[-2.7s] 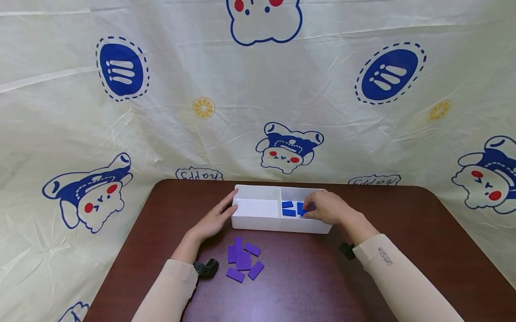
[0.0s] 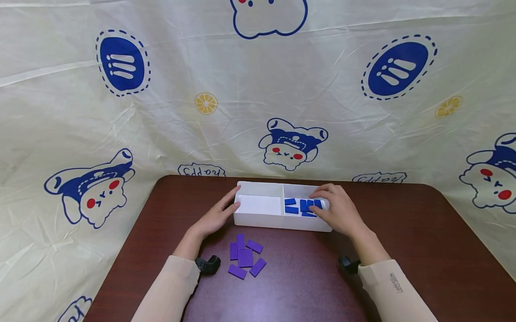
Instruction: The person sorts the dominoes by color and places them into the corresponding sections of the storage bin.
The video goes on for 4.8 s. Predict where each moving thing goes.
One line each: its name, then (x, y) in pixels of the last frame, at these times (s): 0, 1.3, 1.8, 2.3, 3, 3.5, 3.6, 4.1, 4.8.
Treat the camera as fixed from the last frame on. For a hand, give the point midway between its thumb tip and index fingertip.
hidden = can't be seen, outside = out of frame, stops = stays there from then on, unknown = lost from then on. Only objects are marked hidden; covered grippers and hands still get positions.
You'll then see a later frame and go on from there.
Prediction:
left hand: (250, 193) (249, 193) (248, 192) (243, 198) (243, 246) (244, 249) (244, 248) (242, 247) (242, 242)
right hand: (318, 202) (332, 201) stops

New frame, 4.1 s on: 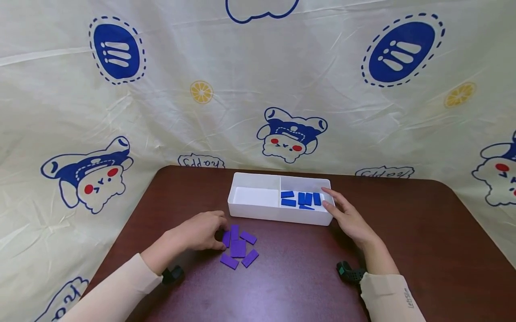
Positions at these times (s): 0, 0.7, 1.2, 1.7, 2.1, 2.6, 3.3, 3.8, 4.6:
purple domino: (227, 239) (226, 233) (225, 222) (228, 202) (229, 189) (233, 186) (239, 185) (240, 190) (241, 194)
left hand: (236, 239) (236, 233) (235, 224) (237, 203) (238, 191) (243, 187) (249, 185) (251, 190) (250, 194)

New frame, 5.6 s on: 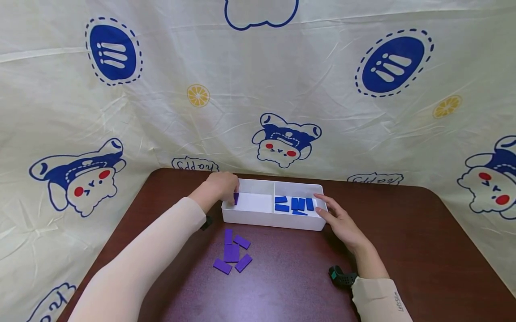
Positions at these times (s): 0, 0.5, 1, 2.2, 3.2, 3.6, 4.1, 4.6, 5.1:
purple domino: (223, 267) (223, 267) (223, 267) (223, 267) (225, 265) (225, 265) (222, 264) (218, 256) (219, 245)
left hand: (244, 199) (246, 195) (247, 193) (234, 219) (235, 264) (234, 266) (233, 263) (231, 254) (232, 245)

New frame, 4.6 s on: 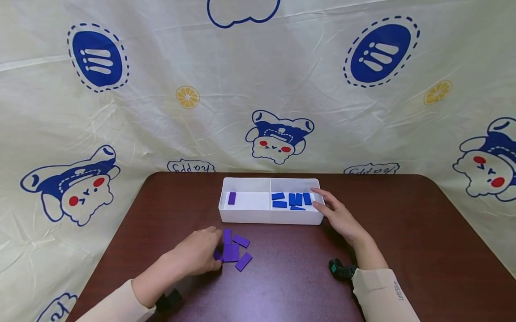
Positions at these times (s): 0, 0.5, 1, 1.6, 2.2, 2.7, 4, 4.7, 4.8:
purple domino: (218, 256) (217, 245) (220, 232) (224, 221) (226, 207) (228, 199) (234, 191) (240, 195) (240, 196)
left hand: (229, 253) (230, 244) (233, 232) (237, 222) (240, 209) (241, 202) (246, 192) (252, 197) (253, 197)

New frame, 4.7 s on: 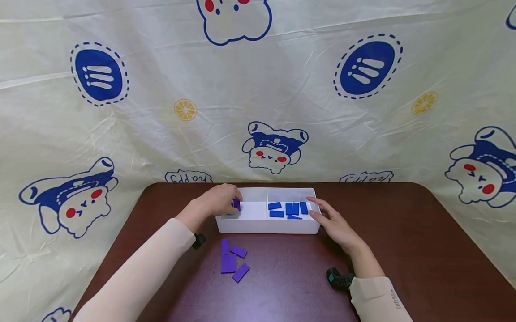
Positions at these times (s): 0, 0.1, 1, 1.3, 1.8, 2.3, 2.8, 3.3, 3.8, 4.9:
left hand: (249, 206) (249, 206) (249, 209) (249, 209) (249, 208) (248, 205) (245, 204) (242, 211) (237, 224) (237, 246)

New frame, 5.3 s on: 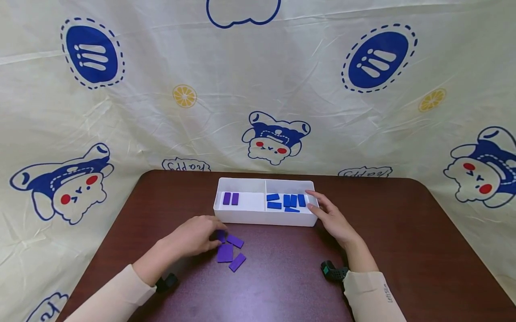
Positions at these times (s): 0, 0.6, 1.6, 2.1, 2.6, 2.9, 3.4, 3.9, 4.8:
purple domino: (221, 236) (221, 234) (221, 234) (221, 233) (223, 230) (226, 227) (229, 224) (233, 215) (236, 201)
left hand: (234, 235) (235, 234) (234, 234) (235, 235) (238, 232) (239, 228) (242, 224) (246, 217) (249, 204)

